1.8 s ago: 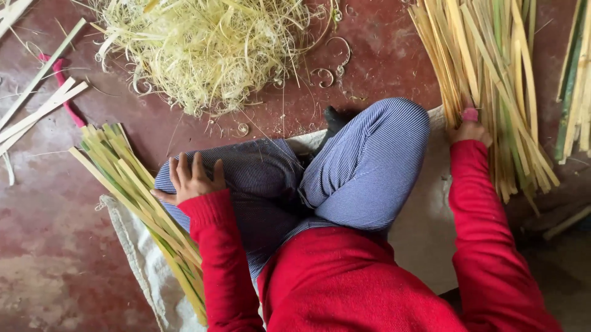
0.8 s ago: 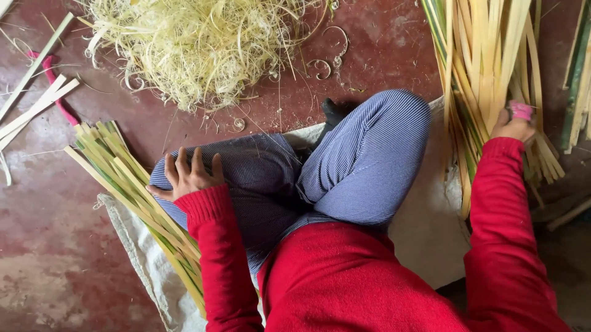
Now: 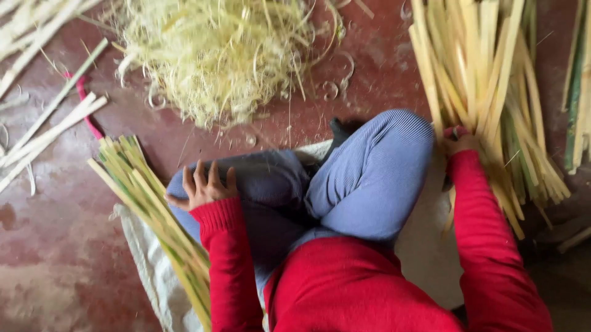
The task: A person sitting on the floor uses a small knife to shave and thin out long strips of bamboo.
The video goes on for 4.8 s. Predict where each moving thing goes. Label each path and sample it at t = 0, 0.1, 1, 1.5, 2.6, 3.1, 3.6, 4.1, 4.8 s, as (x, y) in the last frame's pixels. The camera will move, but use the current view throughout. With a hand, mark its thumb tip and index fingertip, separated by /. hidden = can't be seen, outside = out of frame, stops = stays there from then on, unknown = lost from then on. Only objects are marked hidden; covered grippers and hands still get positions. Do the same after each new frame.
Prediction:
small dark-handled knife: (448, 181) (443, 183) hidden hidden (513, 106) hidden hidden hidden (308, 160)
long flat bamboo strip: hidden hidden hidden hidden (497, 96) (284, 132) (236, 63) (218, 76) (303, 108)
bunch of yellow bamboo strips: (476, 97) (473, 102) (471, 111) (477, 102) (463, 125) stops
left hand: (233, 170)/(217, 166) (232, 173)/(215, 169) (234, 172)/(218, 168) (237, 172)/(219, 168) (239, 176)/(217, 164) (295, 209)/(276, 187) (244, 166)/(226, 154) (237, 179)/(236, 171) (289, 173)/(287, 168)
right hand: (441, 137)/(448, 133) (433, 137)/(446, 141) (461, 147)/(462, 138) (468, 135)/(485, 124) (487, 107)/(482, 102) (266, 155)/(271, 142) (273, 145)/(280, 134) (273, 85)/(266, 90) (288, 132)/(294, 127)

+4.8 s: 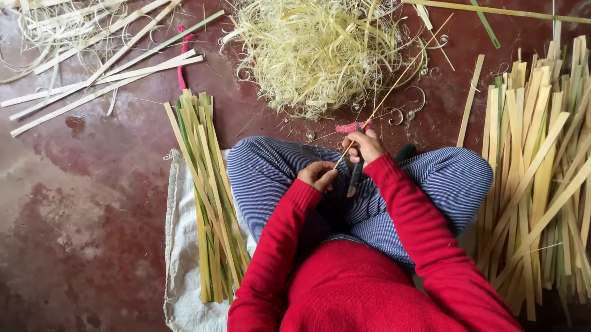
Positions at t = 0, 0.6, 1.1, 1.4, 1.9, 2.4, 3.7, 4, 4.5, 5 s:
long flat bamboo strip: (371, 117) (367, 120) (359, 116) (348, 130) (348, 129) (351, 135) (351, 133) (347, 124) (324, 131) (324, 131)
left hand: (335, 171)/(334, 166) (333, 171)/(332, 169) (330, 167)/(330, 162) (331, 167)/(330, 161) (329, 167)/(328, 164) (180, 76)/(196, 76) (329, 156)/(326, 154) (330, 169)/(333, 166) (319, 154)/(326, 153) (320, 154)/(327, 152)
right hand: (348, 134)/(355, 132) (346, 134)/(350, 135) (342, 133)/(349, 135) (342, 134)/(347, 134) (342, 133)/(347, 132) (347, 133)/(350, 134) (346, 133)/(353, 134) (362, 120)/(352, 132) (344, 143)/(344, 146) (342, 142)/(341, 140)

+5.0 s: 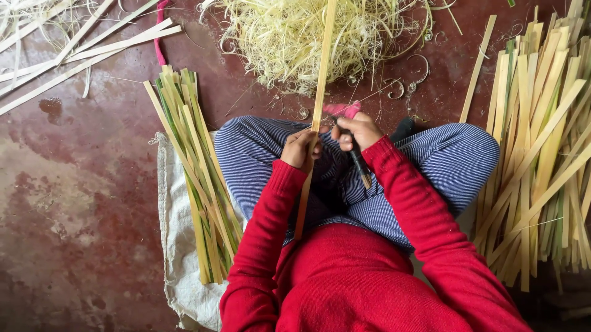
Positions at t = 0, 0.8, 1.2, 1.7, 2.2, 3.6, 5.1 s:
small dark-handled knife: (355, 152) (355, 152) (361, 141) (356, 154) (365, 137) (356, 151) (363, 139)
long flat bamboo strip: (319, 106) (333, 111) (337, 111) (326, 112) (335, 107) (331, 108) (335, 104)
left hand: (315, 132)/(322, 129) (328, 136)/(324, 145) (327, 140)/(330, 142) (325, 137)/(326, 138) (333, 133)/(328, 138) (327, 134)/(328, 136) (313, 154)/(316, 157)
right hand: (339, 118)/(337, 116) (328, 131)/(329, 131) (338, 117)/(340, 118) (327, 130)/(322, 125) (339, 110)/(340, 112) (328, 130)/(332, 128) (336, 107)/(339, 104)

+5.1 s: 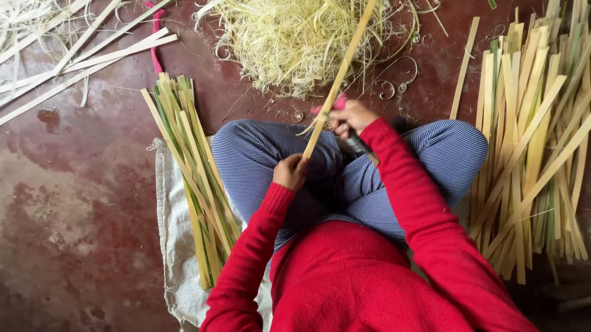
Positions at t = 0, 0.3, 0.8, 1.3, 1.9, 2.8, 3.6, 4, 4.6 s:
small dark-handled knife: (356, 142) (344, 155) (349, 149) (346, 155) (353, 145) (356, 135) (386, 104) (377, 123) (357, 141)
long flat bamboo strip: (326, 109) (316, 115) (319, 116) (319, 121) (320, 128) (308, 161) (301, 170) (296, 119) (322, 114)
left hand: (307, 159)/(310, 162) (316, 138)/(317, 141) (320, 136)/(317, 145) (310, 141)/(311, 141) (313, 147)/(312, 149) (300, 182)/(304, 187) (278, 206)/(280, 213) (288, 150)/(293, 155) (317, 137)/(320, 142)
right hand: (327, 112)/(330, 109) (315, 134)/(315, 127) (322, 122)/(325, 124) (317, 134)/(323, 132) (325, 125)/(325, 119) (332, 117)/(334, 114) (371, 77)/(367, 76) (361, 90)/(360, 82) (330, 117)/(329, 113)

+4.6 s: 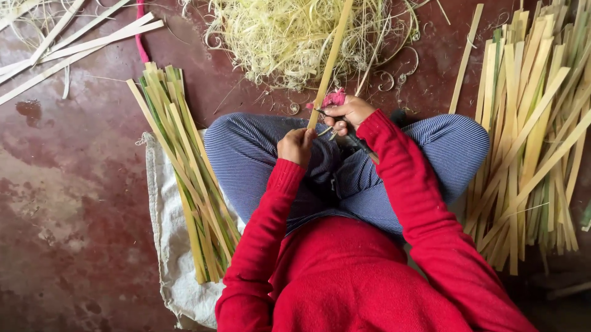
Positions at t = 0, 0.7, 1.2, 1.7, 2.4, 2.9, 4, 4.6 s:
small dark-handled knife: (353, 136) (364, 119) (370, 114) (356, 143) (351, 152) (353, 143) (343, 154) (347, 152)
long flat bamboo strip: (317, 107) (318, 127) (312, 146) (316, 115) (317, 110) (321, 113) (313, 111) (314, 117)
left hand: (311, 131)/(314, 136) (300, 173)/(303, 179) (292, 185)/(295, 192) (316, 140)/(313, 135) (322, 122)/(319, 120) (327, 125)/(319, 125) (310, 130)/(312, 127) (317, 133)/(311, 135)
right hand: (325, 111)/(324, 106) (343, 93)/(343, 86) (352, 87)/(353, 83) (330, 111)/(325, 112) (322, 121)/(318, 116) (327, 119)/(328, 120) (316, 130)/(314, 126) (316, 127)/(320, 126)

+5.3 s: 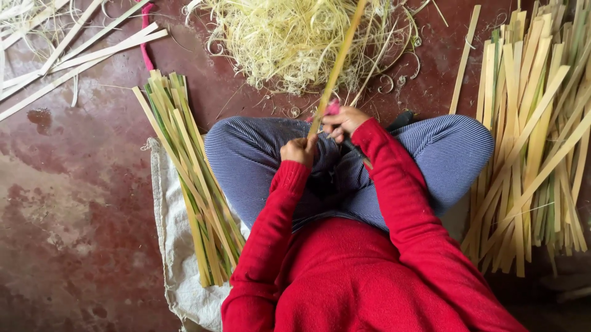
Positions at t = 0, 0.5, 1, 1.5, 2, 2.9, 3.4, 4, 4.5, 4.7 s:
small dark-handled knife: (352, 146) (361, 123) (349, 145) (347, 141) (348, 138) (345, 156) (344, 157) (362, 129) (358, 139) (357, 139)
long flat bamboo strip: (317, 120) (322, 112) (318, 119) (308, 141) (304, 157) (312, 136) (311, 134) (312, 151) (322, 122) (323, 122)
left hand: (316, 136)/(314, 153) (306, 156)/(307, 162) (313, 139)/(310, 137) (306, 156)/(304, 154) (300, 178)/(299, 177) (311, 143)/(309, 143) (308, 150)/(306, 149) (302, 188)/(301, 188) (325, 115)/(324, 113) (326, 113)/(326, 112)
right hand: (323, 117)/(326, 116) (339, 91)/(341, 88) (318, 122)/(324, 117) (320, 123)/(323, 119) (323, 119)/(325, 115) (316, 133)/(320, 129) (313, 137)/(318, 134) (337, 104)/(334, 96) (334, 110)/(336, 109) (333, 111)/(334, 108)

